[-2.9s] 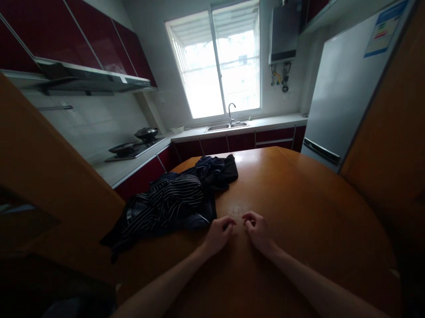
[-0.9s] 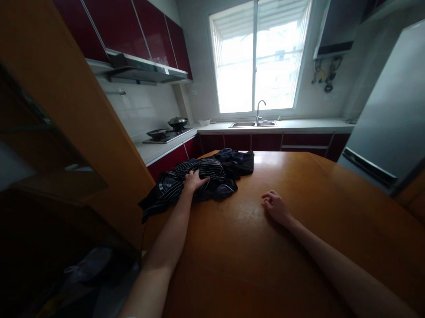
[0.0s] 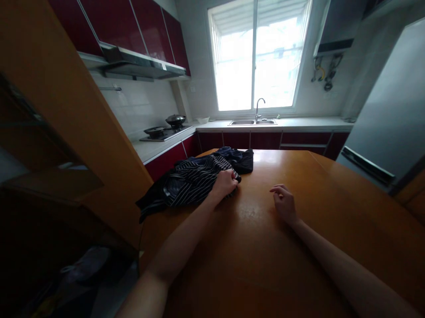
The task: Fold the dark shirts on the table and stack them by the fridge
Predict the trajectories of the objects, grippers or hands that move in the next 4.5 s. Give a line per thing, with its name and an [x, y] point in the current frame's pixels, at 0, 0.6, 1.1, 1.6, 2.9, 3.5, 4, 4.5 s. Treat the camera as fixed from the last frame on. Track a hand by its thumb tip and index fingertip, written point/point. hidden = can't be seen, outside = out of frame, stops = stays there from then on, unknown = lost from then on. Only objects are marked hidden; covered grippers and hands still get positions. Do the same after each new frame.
black shirt with white stripes: [203, 179] [224, 195] [223, 196] [255, 206] [259, 218] [256, 205] stops
left hand: [233, 182]/[235, 180] [223, 198]/[229, 190] [217, 216]/[223, 201] [266, 235]/[274, 228] outside/[294, 300] [252, 214]/[245, 223] [255, 224]/[251, 230] [255, 241]/[244, 249]
right hand: [275, 193]/[269, 193] [268, 196]/[263, 196] [269, 203]/[266, 205] [351, 197]/[350, 196] [313, 212]/[310, 209] [310, 244]/[309, 232] [289, 234]/[291, 215] [320, 223]/[307, 211]

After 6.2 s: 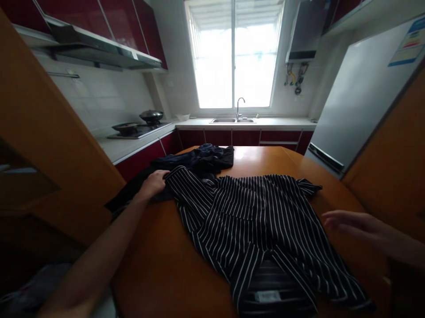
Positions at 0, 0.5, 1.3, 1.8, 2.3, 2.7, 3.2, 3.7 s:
dark navy garment: [183, 163] [183, 163] [190, 155] [181, 151] [175, 157] [170, 161] [165, 165] [165, 165]
left hand: [167, 178]/[171, 172] [203, 181]/[208, 169] [199, 178]/[202, 176] [184, 140]/[182, 138] unknown
right hand: [339, 227]/[325, 220] [276, 210]/[269, 205] [270, 223]/[260, 215] [270, 220]/[260, 214] [270, 220]/[261, 215] [270, 220]/[261, 215] [318, 188]/[318, 186] [308, 176]/[307, 183]

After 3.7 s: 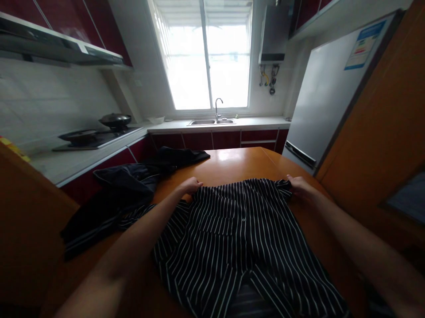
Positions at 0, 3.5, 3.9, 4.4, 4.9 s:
black shirt with white stripes: [239, 240] [239, 228] [242, 226] [240, 228] [240, 230]
left hand: [204, 185]/[199, 191] [213, 164]/[209, 163] [199, 157]/[198, 158] [208, 159]/[207, 158] unknown
right hand: [286, 178]/[286, 184] [259, 160]/[262, 160] [269, 152]/[270, 151] [265, 156]/[267, 156] [268, 156]/[270, 155]

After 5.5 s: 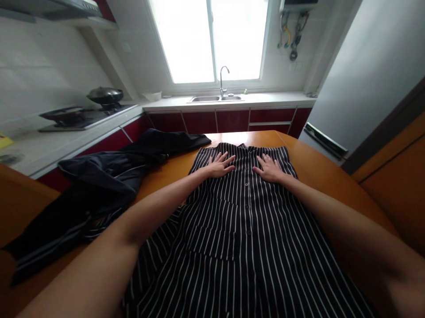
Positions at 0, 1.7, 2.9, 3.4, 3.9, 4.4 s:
black shirt with white stripes: [244, 230] [240, 312] [235, 301] [235, 243] stops
left hand: [234, 166]/[235, 154] outside/[86, 286] [148, 240]/[161, 216] [189, 161]/[185, 161] [187, 167]/[186, 164] [201, 161]/[202, 159]

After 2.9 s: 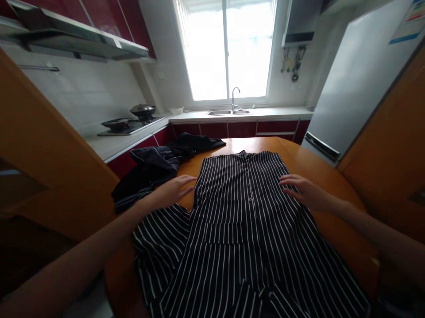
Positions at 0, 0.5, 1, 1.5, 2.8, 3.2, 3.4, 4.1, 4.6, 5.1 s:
black shirt with white stripes: [244, 230] [244, 214] [244, 215] [246, 214] stops
left hand: [194, 189]/[199, 180] [210, 156]/[207, 156] [209, 160]/[208, 158] [219, 156]/[219, 155] [225, 153]/[223, 148] [211, 158]/[207, 157] [210, 161]/[207, 158] [205, 158]/[205, 153] [235, 162]/[233, 157] [244, 155]/[245, 151]
right hand: [284, 191]/[277, 186] [261, 152]/[260, 154] [250, 156]/[254, 157] [251, 161]/[253, 158] unknown

